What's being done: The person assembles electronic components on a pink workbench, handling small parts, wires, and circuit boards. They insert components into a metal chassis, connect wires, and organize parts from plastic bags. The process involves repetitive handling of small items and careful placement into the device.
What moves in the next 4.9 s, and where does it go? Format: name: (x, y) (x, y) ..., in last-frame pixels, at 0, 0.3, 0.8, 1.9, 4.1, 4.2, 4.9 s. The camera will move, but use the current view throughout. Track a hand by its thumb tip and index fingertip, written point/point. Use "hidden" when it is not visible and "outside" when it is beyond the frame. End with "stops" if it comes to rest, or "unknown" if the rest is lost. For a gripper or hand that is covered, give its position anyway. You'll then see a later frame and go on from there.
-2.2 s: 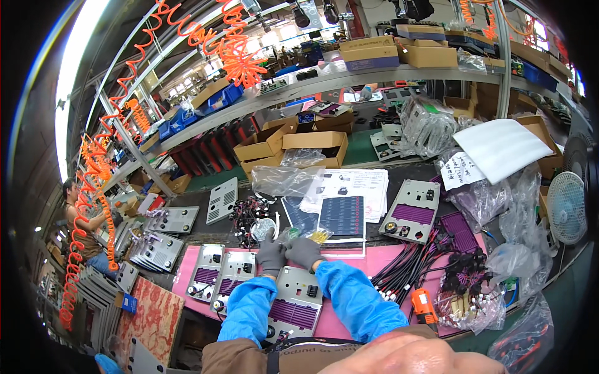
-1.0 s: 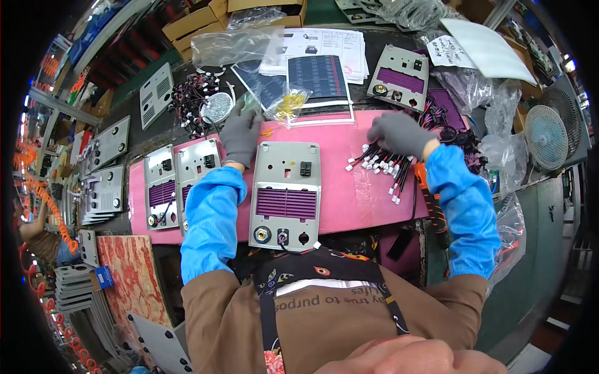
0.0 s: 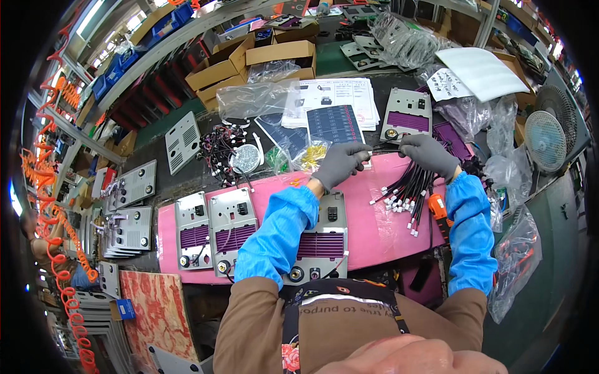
black cable with white connectors: (386, 150) (391, 132) (390, 116) (379, 115) stops
left hand: (368, 154)/(369, 152) (362, 138)/(366, 146) (346, 133)/(351, 136) (338, 134)/(342, 137) stops
right hand: (405, 151)/(404, 153) (422, 145)/(416, 135) (433, 122)/(427, 114) (416, 126)/(417, 117) (426, 126)/(424, 118) stops

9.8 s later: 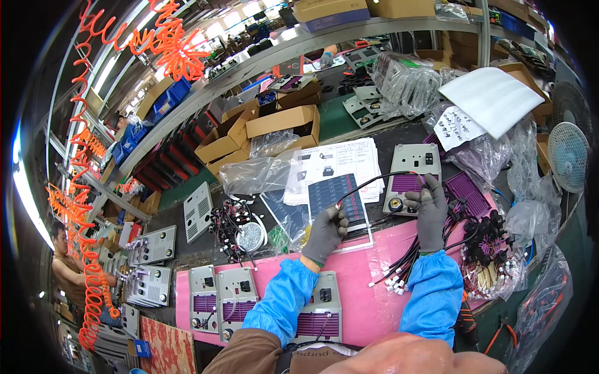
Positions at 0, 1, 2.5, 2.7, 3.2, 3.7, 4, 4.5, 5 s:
black cable with white connectors: (377, 177) (378, 176) (372, 185) (371, 183) (375, 190) (376, 190) (377, 180) (381, 173) (376, 172)
left hand: (333, 209)/(340, 206) (330, 208)/(337, 205) (324, 204)/(331, 202) (319, 207)/(323, 200) (326, 201)/(333, 197) (322, 200)/(333, 199) (330, 206)/(336, 195) (343, 212)/(350, 198) (339, 209)/(349, 202)

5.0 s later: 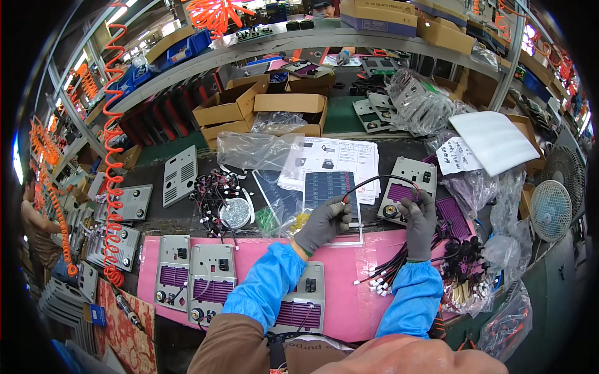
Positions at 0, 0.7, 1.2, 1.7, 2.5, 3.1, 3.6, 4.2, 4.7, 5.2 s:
clear bag of green LEDs: (267, 220) (267, 220) (267, 220) (267, 220) (267, 220) (267, 220) (267, 220) (270, 218) (271, 205) (273, 213)
left hand: (339, 204)/(349, 199) (342, 203)/(348, 193) (337, 200)/(341, 189) (323, 194)/(337, 195) (340, 201)/(338, 184) (250, 258)/(252, 242) (263, 255)/(256, 251) (269, 225)/(269, 225) (262, 218)/(266, 211) (265, 217)/(267, 210)
right hand: (414, 203)/(418, 191) (428, 202)/(431, 190) (433, 202)/(423, 191) (424, 202)/(426, 189) (420, 197)/(418, 196) (451, 195)/(455, 181) (397, 261)/(405, 246) (279, 239)/(271, 236) (271, 221)/(276, 220) (275, 224)/(273, 219)

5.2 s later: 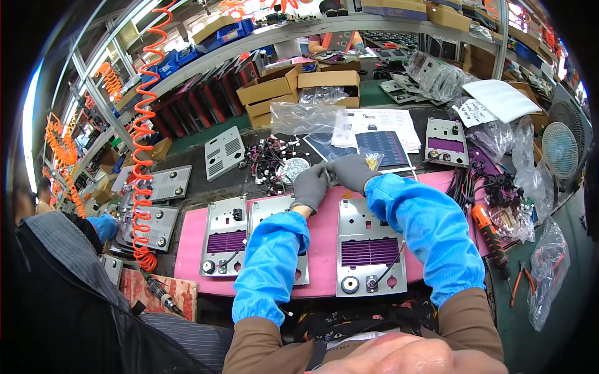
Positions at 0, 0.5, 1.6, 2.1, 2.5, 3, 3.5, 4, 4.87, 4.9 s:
grey metal panel with purple vent: (371, 247) (371, 247) (376, 248) (376, 249) (372, 247) (369, 256) (360, 262) (364, 259) (367, 266) (367, 266)
left hand: (324, 172)/(324, 167) (331, 166)/(318, 148) (359, 194)/(361, 199) (359, 194)/(360, 200) (355, 195)/(355, 197) (359, 205)/(356, 205) (366, 242)/(370, 217) (379, 229)/(384, 219) (378, 231)/(378, 221) (378, 230)/(378, 221)
right hand: (335, 176)/(331, 173) (371, 159)/(363, 159) (389, 209)/(383, 201) (392, 204)/(381, 199) (378, 203)/(367, 200) (389, 199)/(363, 198) (378, 218)/(355, 205) (376, 213)/(360, 207) (382, 210)/(381, 206) (382, 209)/(381, 205)

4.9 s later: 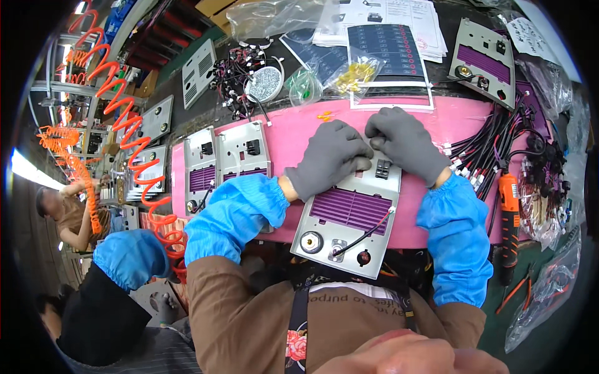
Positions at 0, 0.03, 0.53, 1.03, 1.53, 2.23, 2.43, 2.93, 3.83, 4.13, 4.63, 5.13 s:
left hand: (365, 168)/(366, 155) (365, 168)/(367, 156) (351, 171)/(353, 138) (355, 157)/(355, 151) (349, 156)/(350, 149) (349, 172)/(353, 164) (356, 181)/(359, 168) (351, 164)/(353, 159) (354, 174)/(351, 160) (352, 167)/(348, 159) stops
right hand: (375, 138)/(375, 133) (376, 137)/(375, 132) (379, 141)/(369, 133) (381, 141)/(375, 131) (372, 145)/(364, 136) (371, 157)/(351, 155) (372, 163)/(349, 157) (366, 151)/(348, 146) (366, 167)/(350, 166) (364, 169)/(349, 169) (358, 165)/(348, 163) (357, 165)/(353, 164)

